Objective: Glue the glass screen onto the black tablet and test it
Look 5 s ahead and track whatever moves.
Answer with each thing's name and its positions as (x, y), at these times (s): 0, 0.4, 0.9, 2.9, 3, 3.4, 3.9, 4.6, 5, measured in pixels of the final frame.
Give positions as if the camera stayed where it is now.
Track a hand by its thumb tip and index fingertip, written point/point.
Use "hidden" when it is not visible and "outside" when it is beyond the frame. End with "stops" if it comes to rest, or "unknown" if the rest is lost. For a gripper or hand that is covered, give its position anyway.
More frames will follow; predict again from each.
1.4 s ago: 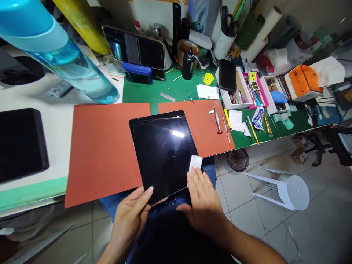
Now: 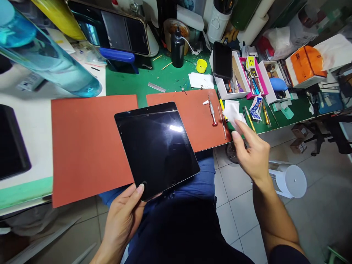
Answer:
small white cleaning wipe: (232, 111) (220, 119) stops
left hand: (145, 184)/(150, 177) (137, 187)/(148, 185) (143, 188)/(140, 201) (140, 187)/(151, 187) (140, 186)/(152, 186) (126, 194)/(135, 192) (153, 188)/(154, 181) (152, 188)/(151, 185) (152, 187)/(152, 186)
right hand: (237, 135)/(236, 121) (214, 165)/(213, 163) (181, 179)/(187, 172) (219, 169)/(221, 166) (230, 165)/(232, 162) (237, 158)/(243, 154) (177, 183)/(186, 175) (184, 179)/(193, 169) (183, 180)/(194, 163)

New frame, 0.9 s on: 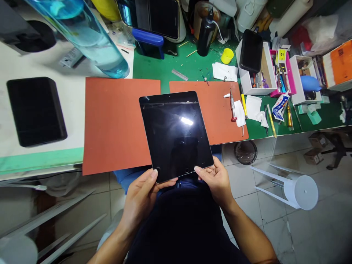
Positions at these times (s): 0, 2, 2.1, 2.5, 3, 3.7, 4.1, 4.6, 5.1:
left hand: (159, 170)/(154, 182) (157, 169)/(164, 171) (156, 168)/(166, 170) (144, 173)/(150, 173) (169, 172)/(168, 166) (168, 172)/(165, 170) (168, 171)/(166, 171) (167, 171)/(165, 171) (167, 170)/(165, 174)
right hand: (195, 168)/(200, 162) (231, 165)/(233, 163) (243, 162)/(245, 161) (250, 158)/(256, 154) (190, 171)/(198, 165) (196, 169)/(205, 161) (195, 170)/(206, 155) (195, 170)/(204, 154) (192, 170)/(201, 155)

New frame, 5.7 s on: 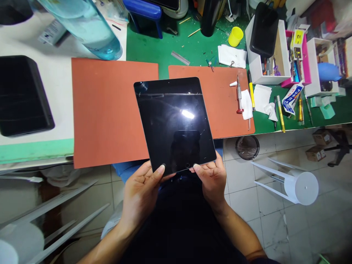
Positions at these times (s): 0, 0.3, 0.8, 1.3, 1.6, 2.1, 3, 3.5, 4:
left hand: (167, 165)/(163, 170) (167, 165)/(155, 180) (167, 165)/(164, 170) (166, 164)/(166, 163) (167, 165)/(163, 171) (166, 164)/(166, 165) (167, 165)/(154, 181) (160, 164)/(165, 162) (163, 163)/(152, 180)
right hand: (195, 165)/(193, 168) (203, 163)/(194, 171) (202, 163)/(194, 169) (208, 163)/(206, 155) (195, 165)/(191, 172) (204, 164)/(203, 162) (203, 166)/(211, 152) (279, 142)/(281, 144) (260, 141)/(262, 143)

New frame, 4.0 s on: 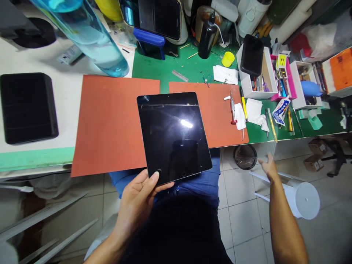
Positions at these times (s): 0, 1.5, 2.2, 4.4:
left hand: (160, 172)/(149, 189) (161, 172)/(161, 178) (160, 172)/(161, 171) (162, 168)/(162, 168)
right hand: (256, 150)/(258, 152) (209, 153)/(216, 154) (235, 153)/(230, 157) (210, 147)/(212, 164)

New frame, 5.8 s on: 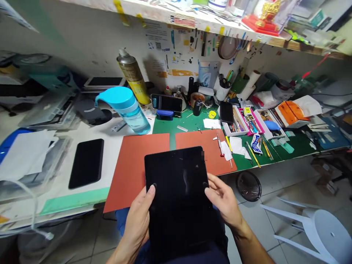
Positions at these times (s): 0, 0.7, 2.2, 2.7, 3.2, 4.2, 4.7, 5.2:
black tablet: (180, 202) (189, 215) (192, 200) (187, 183) (184, 169) stops
left hand: (158, 184)/(164, 176) (164, 196)/(167, 188) (162, 180)/(177, 178) unknown
right hand: (204, 190)/(200, 177) (227, 161)/(225, 151) (199, 194)/(208, 171) (221, 185)/(224, 172) (193, 215)/(191, 218) (193, 208)/(190, 206) (192, 209)/(190, 208) (198, 220)/(190, 219)

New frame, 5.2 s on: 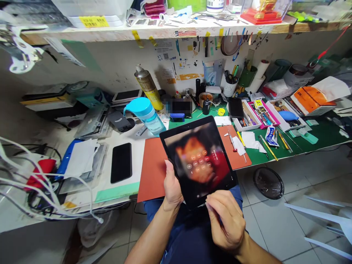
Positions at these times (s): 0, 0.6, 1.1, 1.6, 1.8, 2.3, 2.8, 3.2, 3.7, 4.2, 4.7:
left hand: (166, 159)/(186, 149) (171, 160)/(194, 153) (173, 160)/(195, 155) (170, 157)/(183, 147) (168, 156)/(180, 144) (165, 158)/(176, 145) (165, 158)/(176, 144) (165, 158)/(177, 144) (166, 159)/(177, 145) (167, 158)/(177, 145) (164, 158)/(180, 143)
right hand: (215, 207)/(207, 205) (213, 191)/(210, 182) (204, 189)/(201, 178) (227, 206)/(225, 205) (214, 228)/(207, 220) (209, 220)/(208, 202) (214, 209)/(215, 191) (216, 206)/(215, 191) (216, 207)/(216, 191) (214, 208)/(213, 192) (209, 223)/(207, 204)

